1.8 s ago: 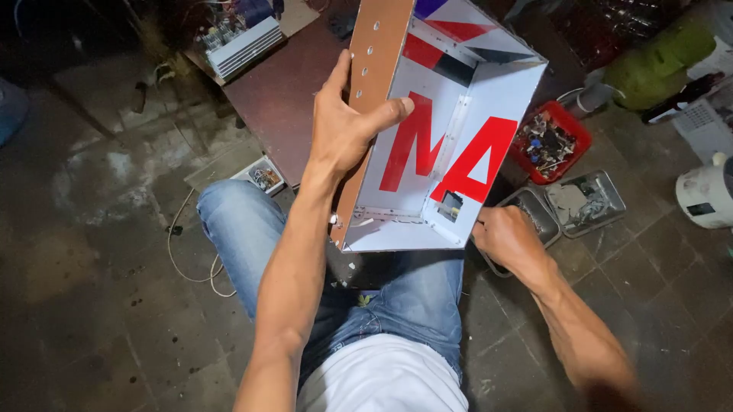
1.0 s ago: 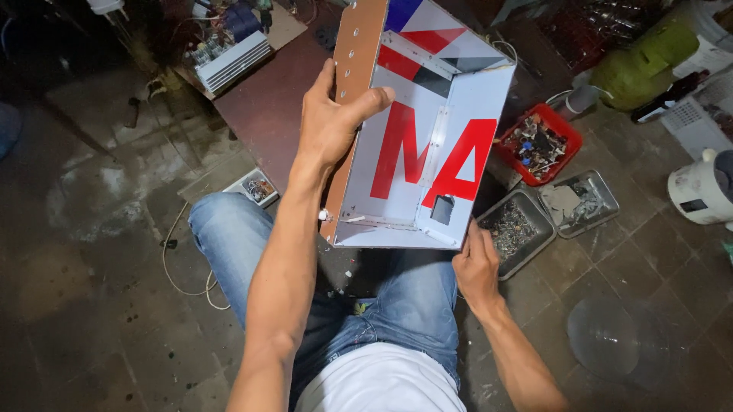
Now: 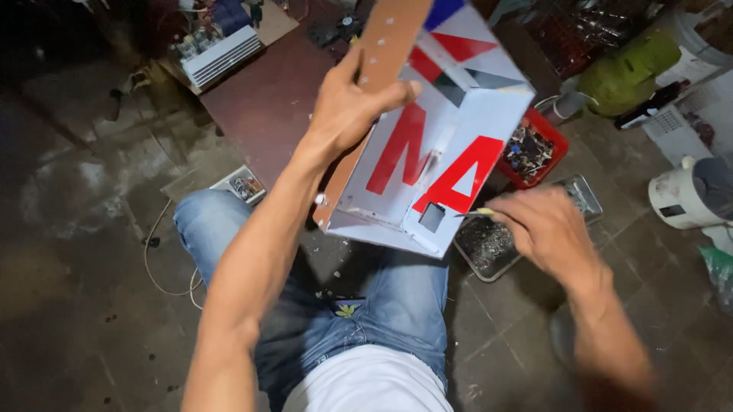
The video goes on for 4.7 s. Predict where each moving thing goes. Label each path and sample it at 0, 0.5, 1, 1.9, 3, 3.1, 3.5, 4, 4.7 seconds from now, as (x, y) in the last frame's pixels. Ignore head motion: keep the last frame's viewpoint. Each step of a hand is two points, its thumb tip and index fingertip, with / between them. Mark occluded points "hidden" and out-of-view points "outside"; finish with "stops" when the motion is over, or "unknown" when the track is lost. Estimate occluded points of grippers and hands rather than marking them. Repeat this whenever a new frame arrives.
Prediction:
open box with red MA lettering: (424, 132) (431, 124) (448, 132) (447, 132) (443, 132) (446, 131) (446, 127) (434, 129) (403, 144)
yellow-handled knife: (482, 212) (434, 192) (434, 199) hidden (442, 204) (443, 219) (488, 184) (493, 211) (423, 236)
left hand: (414, 88)/(354, 43) (434, 88)/(426, 28) (463, 103)/(447, 41) (464, 106)/(443, 41) (456, 100)/(434, 63) (460, 98)/(439, 69) (464, 85)/(439, 63) (356, 11)/(365, 0) (312, 197)/(298, 129)
right hand: (492, 215)/(489, 208) (429, 188)/(451, 182) (431, 195)/(455, 194) (430, 200)/(457, 200) (468, 201)/(461, 202) (474, 222)/(456, 213) (471, 192)/(499, 186) (472, 197)/(477, 208) (399, 218)/(401, 238)

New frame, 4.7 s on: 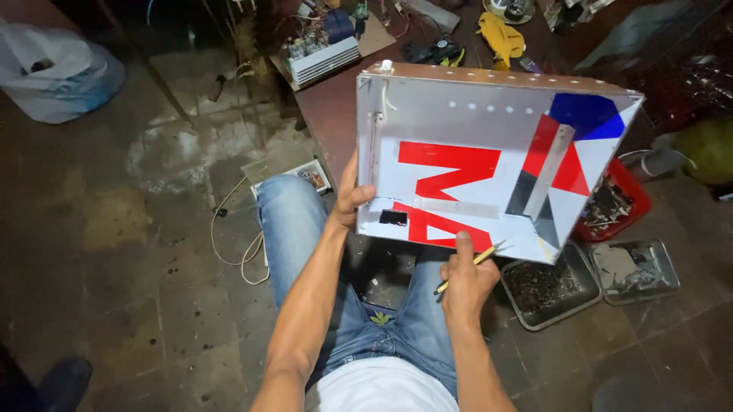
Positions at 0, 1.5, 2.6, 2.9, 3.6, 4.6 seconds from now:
open box with red MA lettering: (481, 162) (459, 153) (463, 159) stops
yellow-handled knife: (481, 257) (400, 227) (384, 216) (385, 219) (388, 218) (395, 216)
left hand: (384, 195)/(384, 131) (363, 160)/(369, 102) (377, 186)/(367, 121) (380, 189)/(369, 119) stops
right hand: (460, 235)/(457, 255) (398, 233)/(400, 226) (401, 231)/(394, 213) (401, 231)/(398, 222) (407, 233)/(399, 218) (416, 231)/(406, 215)

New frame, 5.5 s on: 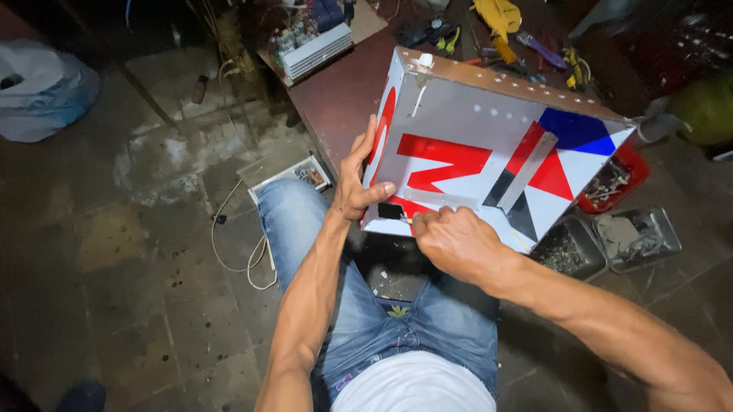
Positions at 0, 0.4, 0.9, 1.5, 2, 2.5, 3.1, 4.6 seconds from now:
yellow-handled knife: (410, 221) (415, 219) (433, 217) (425, 269) hidden hidden (395, 235) (386, 232)
left hand: (393, 193)/(374, 118) (390, 192)/(372, 116) (385, 195)/(372, 121) (386, 208)/(383, 144) (381, 207)/(383, 160) (384, 205)/(385, 161) (383, 205)/(386, 162) (387, 213)/(386, 158)
right hand: (432, 236)/(427, 226) (438, 234)/(433, 227) (445, 227)/(437, 217) (417, 267)/(414, 262) (393, 249)/(390, 234) (395, 246)/(391, 230) (395, 245)/(392, 225) (388, 256)/(378, 275)

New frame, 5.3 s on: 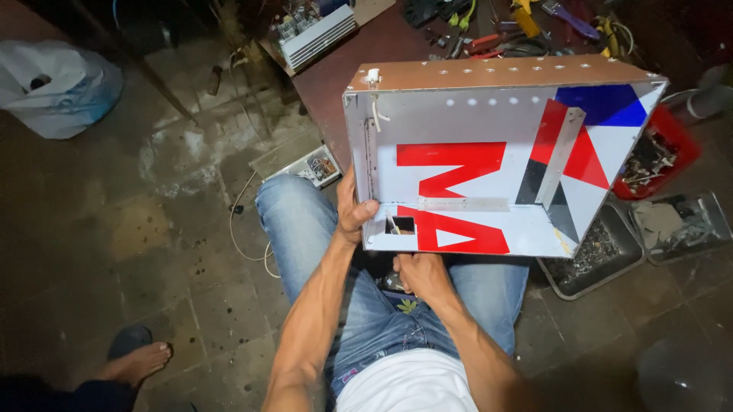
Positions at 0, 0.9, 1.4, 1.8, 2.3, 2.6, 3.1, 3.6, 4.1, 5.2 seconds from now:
open box with red MA lettering: (490, 158) (490, 157) (494, 156) (488, 153) (490, 151) (489, 153) (492, 154) (474, 150) (465, 148) (467, 149)
yellow-handled knife: (396, 230) (403, 273) (438, 226) (400, 196) (405, 189) (403, 192) (420, 215) (482, 275) (656, 122) (724, 118)
left hand: (383, 211)/(389, 158) (385, 210)/(385, 151) (385, 209)/(381, 138) (371, 206)/(366, 130) (382, 197)/(370, 130) (381, 197)/(373, 133) (383, 203)/(373, 130) (358, 182)/(371, 146) (361, 181)/(375, 149) (363, 184)/(377, 153)
right hand: (397, 245)/(392, 268) (395, 244)/(391, 265) (437, 239)/(434, 229) (389, 221)/(393, 208) (389, 205)/(395, 201) (387, 212)/(391, 200) (427, 222)/(426, 239) (465, 286)/(462, 236) (620, 135)/(618, 99) (685, 130)/(671, 106)

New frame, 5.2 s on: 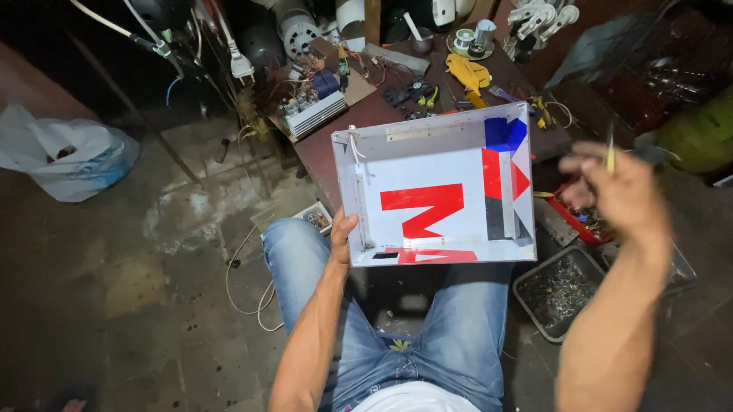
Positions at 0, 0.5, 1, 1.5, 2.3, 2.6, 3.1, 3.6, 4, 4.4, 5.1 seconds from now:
yellow-handled knife: (610, 156) (523, 319) (409, 302) (404, 290) (397, 279) (391, 271) (389, 273) (377, 259) (379, 258) (372, 258) (379, 261)
right hand: (588, 165)/(576, 150) (515, 298)/(500, 298) (406, 286)/(397, 293) (400, 276)/(394, 287) (398, 276)/(396, 288) (393, 268)/(394, 282) (388, 271)/(392, 284) (389, 270)/(396, 286) (395, 279)/(399, 268) (391, 280)/(397, 273) (397, 289)/(400, 274)

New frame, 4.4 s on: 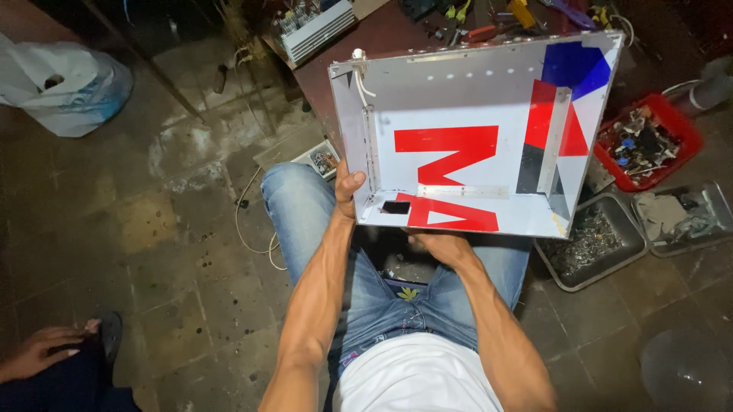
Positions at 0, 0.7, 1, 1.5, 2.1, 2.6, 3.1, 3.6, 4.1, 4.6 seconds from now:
open box with red MA lettering: (472, 138) (471, 139) (472, 143) (473, 138) (492, 143) (490, 139) (492, 142) (496, 139) stops
yellow-handled knife: (383, 209) (391, 211) (394, 212) (416, 231) (452, 264) (398, 186) (441, 186) (427, 184) (437, 168) (435, 170)
left hand: (370, 177)/(387, 144) (371, 174)/(383, 146) (371, 179)/(387, 152) (371, 178)/(383, 143) (373, 185)/(384, 149) (378, 185)/(366, 118) (380, 191)/(366, 117) (380, 190)/(370, 118) (385, 188)/(382, 120) (383, 187)/(385, 130)
right hand: (403, 235)/(410, 226) (410, 242)/(413, 225) (407, 236)/(411, 219) (412, 235)/(412, 229) (465, 275)/(458, 263) (388, 219)/(402, 195) (442, 199)/(446, 194) (433, 182)/(433, 185) (420, 183)/(431, 179) (423, 184)/(435, 181)

